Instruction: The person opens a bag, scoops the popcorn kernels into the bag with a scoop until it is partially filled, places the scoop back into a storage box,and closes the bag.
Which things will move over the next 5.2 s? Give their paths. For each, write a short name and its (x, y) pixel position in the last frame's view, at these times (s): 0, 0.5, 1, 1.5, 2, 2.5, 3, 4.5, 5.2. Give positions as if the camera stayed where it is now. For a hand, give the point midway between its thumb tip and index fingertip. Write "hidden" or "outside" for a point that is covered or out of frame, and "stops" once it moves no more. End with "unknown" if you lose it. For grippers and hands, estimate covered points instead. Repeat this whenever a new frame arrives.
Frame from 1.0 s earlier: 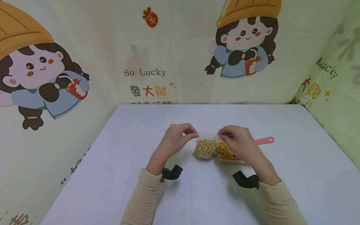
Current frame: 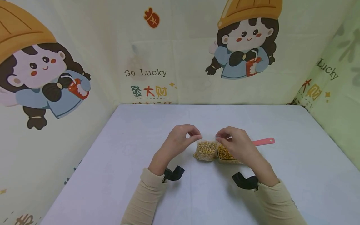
right hand: (217, 140) (217, 141) (215, 141) (214, 142) (212, 142) (211, 141) (210, 141) (219, 140) (219, 139)

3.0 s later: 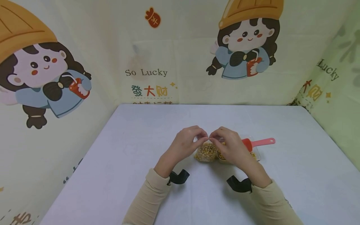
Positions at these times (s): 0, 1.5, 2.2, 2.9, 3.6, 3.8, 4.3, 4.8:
left hand: (208, 140) (207, 139) (203, 139) (208, 141) (202, 138) (201, 138) (200, 138) (197, 137)
right hand: (210, 141) (219, 140) (219, 139) (211, 142) (218, 139) stops

